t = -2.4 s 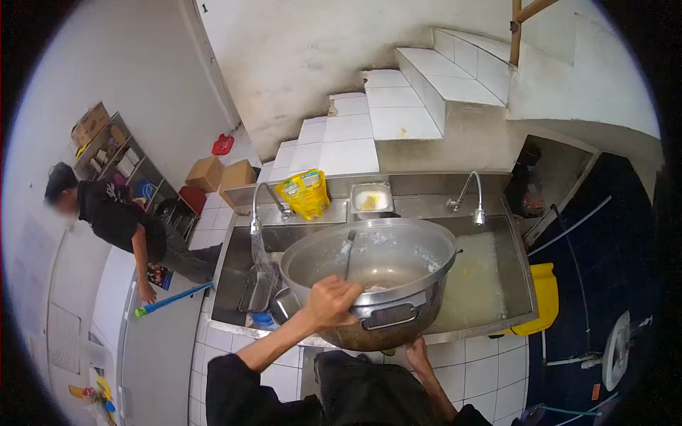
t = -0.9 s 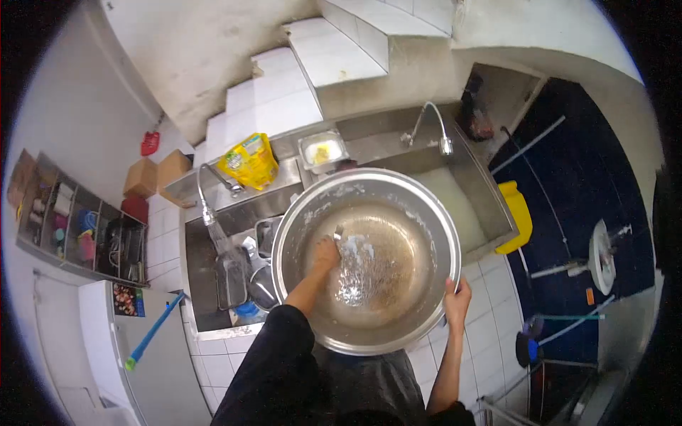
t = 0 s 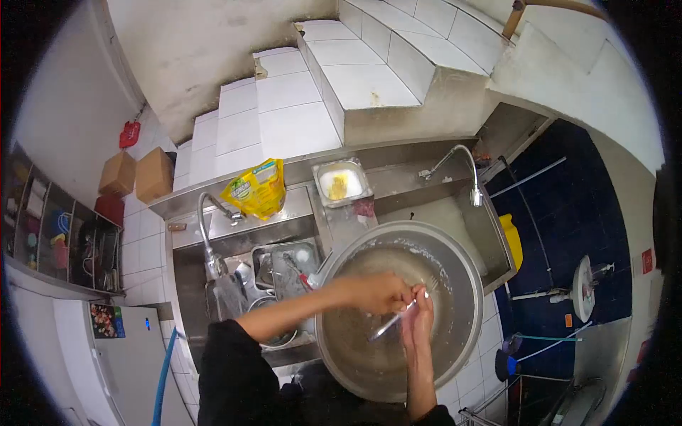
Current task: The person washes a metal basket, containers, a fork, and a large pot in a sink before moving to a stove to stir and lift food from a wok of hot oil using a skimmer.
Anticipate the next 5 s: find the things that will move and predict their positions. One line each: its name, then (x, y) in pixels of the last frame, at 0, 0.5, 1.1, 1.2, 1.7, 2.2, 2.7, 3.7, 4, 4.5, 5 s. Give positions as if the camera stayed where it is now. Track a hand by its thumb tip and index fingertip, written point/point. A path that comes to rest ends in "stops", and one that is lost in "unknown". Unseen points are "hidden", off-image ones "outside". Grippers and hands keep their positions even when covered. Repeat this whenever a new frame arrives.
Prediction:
metal fork: (395, 318) (398, 317) (364, 236) (316, 230) (265, 297) (267, 281) hidden hidden hidden hidden hidden
yellow sponge: (339, 187) (340, 185) (354, 244) (317, 240) (275, 284) (286, 324) (312, 205) (339, 187) stops
rectangular steel tray: (226, 301) (226, 301) (226, 301) (226, 301) (226, 301) (226, 301) (226, 301) (225, 308) (230, 308) (231, 297) (264, 306)
left hand: (405, 300)/(406, 293) (346, 186)/(342, 175) (331, 237)/(329, 227) (304, 255)/(297, 242) (257, 283)/(259, 276) (279, 319)/(273, 318) (300, 207)/(294, 201) (224, 323)/(227, 324) (233, 331)/(234, 333) (226, 332)/(221, 326) (208, 288)/(205, 284)
right hand: (428, 285)/(413, 286) (423, 297)/(408, 301) (360, 246)/(349, 229) (324, 246)/(312, 230) (265, 278)/(250, 276) (271, 285)/(273, 280) (267, 332)/(266, 321) (228, 289)/(221, 290) (254, 316)/(252, 316) (216, 308)/(225, 302) (303, 301)/(292, 301)

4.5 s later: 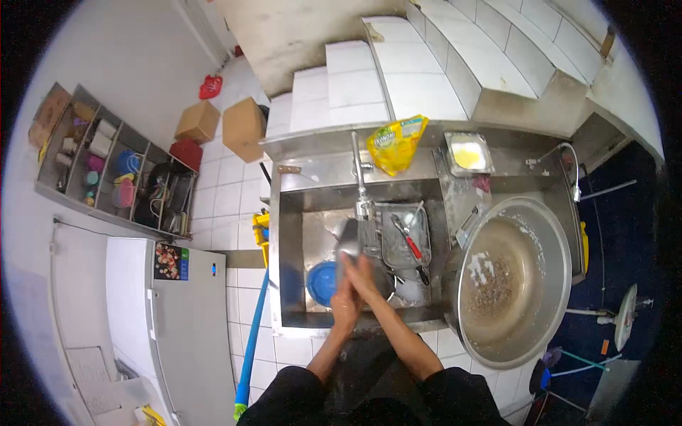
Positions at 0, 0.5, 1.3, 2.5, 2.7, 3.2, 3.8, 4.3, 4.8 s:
rectangular steel tray: (348, 247) (376, 263) (357, 270) (375, 271) (362, 258) (378, 262) (352, 259) (335, 263) (371, 271)
left hand: (357, 280)/(350, 273) (336, 233)/(331, 229) (310, 251)/(310, 248) (375, 217)/(361, 203) (388, 251)/(385, 238) (349, 215)/(343, 212) (302, 263)/(303, 245) (303, 290)/(285, 266) (323, 251)/(320, 240)
right hand: (346, 254)/(352, 250) (427, 260)/(412, 259) (416, 253)/(401, 259) (419, 255)/(409, 270) (423, 255)/(406, 256) (433, 266)/(413, 258) (402, 267)/(402, 245) (361, 233)/(357, 222) (406, 280)/(407, 274)

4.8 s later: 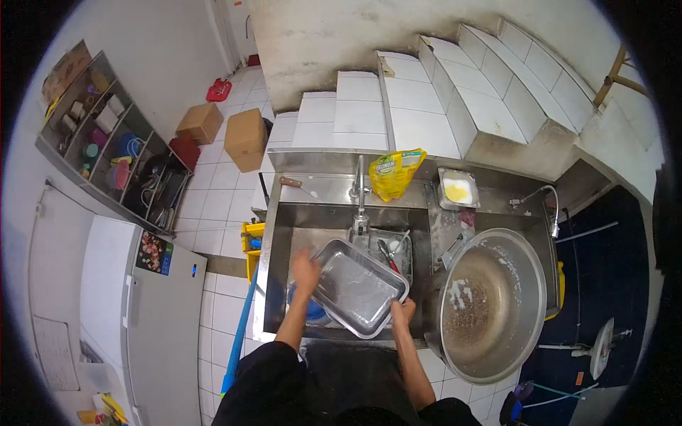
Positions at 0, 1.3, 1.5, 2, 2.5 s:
rectangular steel tray: (357, 286) (380, 304) (380, 294) (372, 280) (349, 283)
left hand: (317, 261)/(315, 249) (386, 290)/(391, 277) (380, 285)/(382, 272) (344, 265)/(337, 256) (324, 286)/(321, 283)
right hand: (392, 296)/(393, 291) (386, 310)/(389, 313) (386, 307)/(389, 311) (398, 305)/(401, 306) (397, 296)/(397, 296)

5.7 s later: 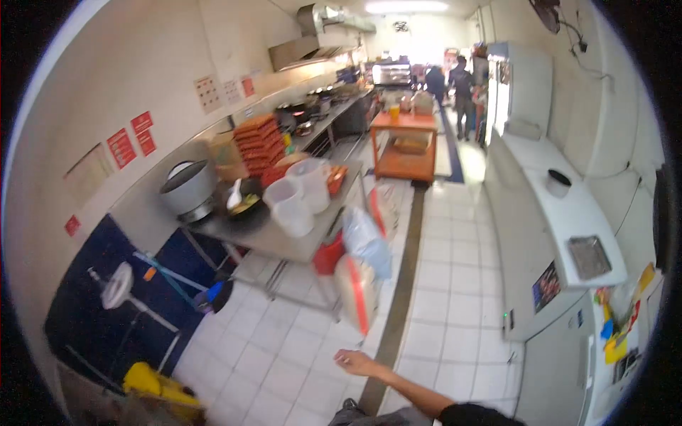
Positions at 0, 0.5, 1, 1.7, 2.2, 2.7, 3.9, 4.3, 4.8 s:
wire mesh skimmer: hidden hidden hidden (314, 106) (314, 106) (314, 106) (327, 81) (338, 86) (329, 90)
left hand: (285, 417)/(281, 414) (355, 299)/(352, 302) (403, 169)/(402, 171) (364, 147)/(363, 149) (346, 122)/(346, 123) (328, 98)/(328, 98) (329, 82)/(328, 82) (337, 84)/(336, 83) (330, 88)/(329, 88)
right hand: (338, 361)/(336, 356) (477, 322)/(477, 323) (467, 221)/(466, 223) (404, 138)/(405, 140) (359, 110)/(359, 111) (365, 111)/(366, 112) (348, 101)/(349, 103) (348, 101)/(349, 103) (355, 102)/(355, 103)

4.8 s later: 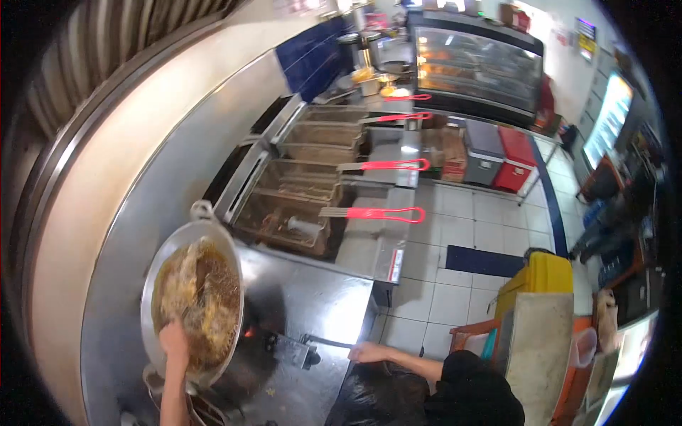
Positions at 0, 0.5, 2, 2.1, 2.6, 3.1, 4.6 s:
wire mesh skimmer: (192, 293) (173, 324) (134, 365) (137, 368) (163, 325) (176, 330) (166, 339)
left hand: (180, 326)/(179, 319) (157, 401)/(144, 384) (126, 405)/(122, 390) (131, 404)/(127, 390) (155, 361)/(157, 356) (171, 370)/(174, 369) (158, 385)/(152, 371)
right hand: (351, 357)/(350, 356) (411, 335)/(411, 336) (402, 355)/(403, 358) (399, 356)/(399, 358) (408, 351)/(408, 354) (410, 332)/(410, 336) (415, 314)/(413, 317)

